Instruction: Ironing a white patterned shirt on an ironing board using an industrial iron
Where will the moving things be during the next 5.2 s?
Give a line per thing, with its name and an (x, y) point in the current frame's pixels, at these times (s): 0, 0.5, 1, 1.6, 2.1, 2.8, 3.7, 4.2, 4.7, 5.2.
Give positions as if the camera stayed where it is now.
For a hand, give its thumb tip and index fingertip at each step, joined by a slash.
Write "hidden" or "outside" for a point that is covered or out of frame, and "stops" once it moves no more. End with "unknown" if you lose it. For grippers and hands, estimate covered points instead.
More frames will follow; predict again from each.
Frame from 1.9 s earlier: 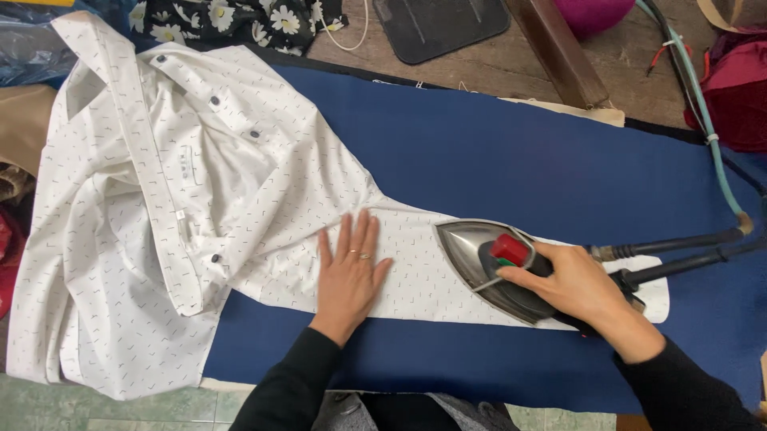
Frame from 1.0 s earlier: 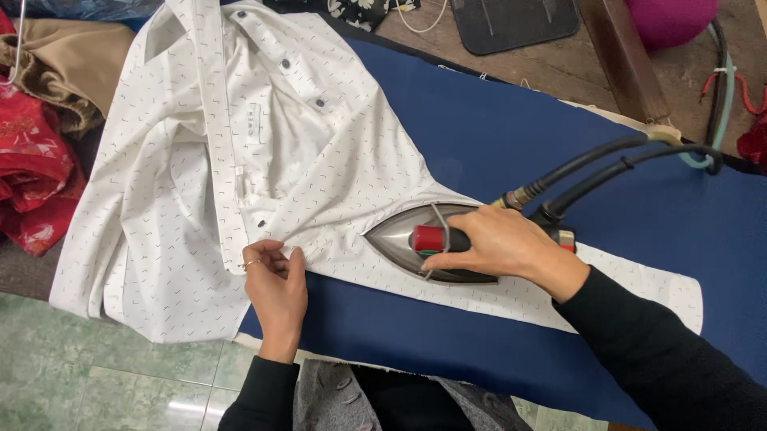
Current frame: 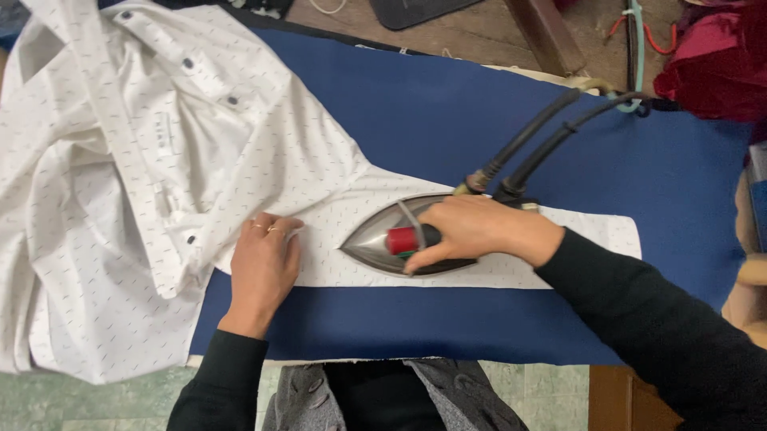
industrial steam iron: (425, 235) (536, 249) (486, 235) (415, 228) (534, 121) (548, 120) stops
white patterned shirt: (216, 198) (216, 198) (216, 198) (216, 198) (216, 198) (211, 188) (219, 197) (221, 227) (259, 264) (299, 202)
left hand: (292, 241)/(297, 229) (287, 236)/(294, 228) (283, 226)/(292, 215) (273, 220)/(289, 205) (239, 225)/(253, 209) (169, 292)/(161, 247) (218, 205)/(185, 206) unknown
right hand: (405, 272)/(440, 248) (535, 273)/(558, 262) (465, 248)/(497, 243) (393, 228)/(425, 226) (521, 77)/(553, 98) (630, 261)/(640, 254) (617, 264)/(612, 261) (667, 245)/(655, 232) (688, 297)/(666, 301) (655, 282)/(637, 282)

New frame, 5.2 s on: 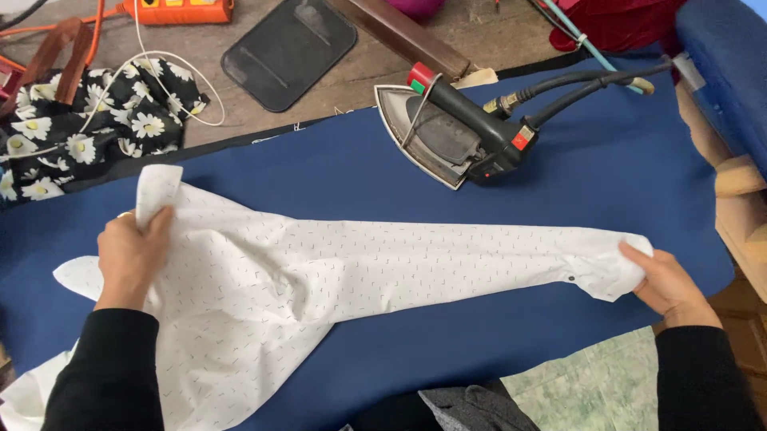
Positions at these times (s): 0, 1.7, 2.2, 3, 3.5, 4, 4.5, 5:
white patterned shirt: (266, 293) (193, 334) (257, 394) (270, 308) (268, 309) (263, 306) stops
right hand: (624, 243)/(612, 245) (682, 210)/(654, 197) (644, 281)/(632, 301) (618, 261)/(618, 260) (453, 275)/(446, 257) (426, 281)/(419, 268) (419, 286)/(418, 261) (463, 279)/(470, 247)

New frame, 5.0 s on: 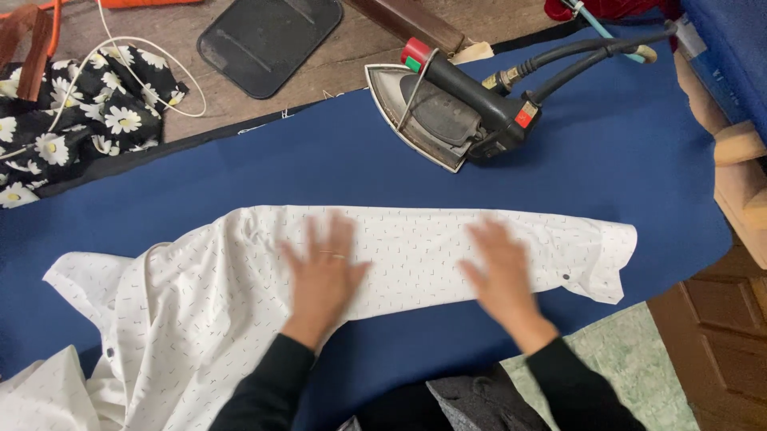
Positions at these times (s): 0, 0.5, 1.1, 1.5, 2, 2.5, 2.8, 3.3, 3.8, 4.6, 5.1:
industrial steam iron: (446, 114) (446, 114) (446, 114) (449, 115) (494, 248) (529, 265) (514, 252) (403, 252) (334, 251) (311, 254) (466, 269)
left hand: (365, 265)/(348, 226) (413, 287)/(402, 242) (284, 271)/(260, 239) (253, 293)/(236, 271) (301, 271)/(291, 228) (329, 267)/(329, 226) (283, 262)/(276, 221) (232, 263)/(230, 218) (240, 262)/(212, 236) (204, 266)/(197, 245) (188, 266)/(181, 251)
right hand: (463, 263)/(468, 229) (440, 269)/(440, 231) (490, 104)/(501, 72) (415, 90)/(442, 106) (495, 270)/(519, 253) (525, 284)/(547, 260) (505, 268)/(535, 270) (363, 275)/(415, 271) (286, 261)/(339, 258) (259, 278)/(317, 261) (427, 277)/(470, 269)

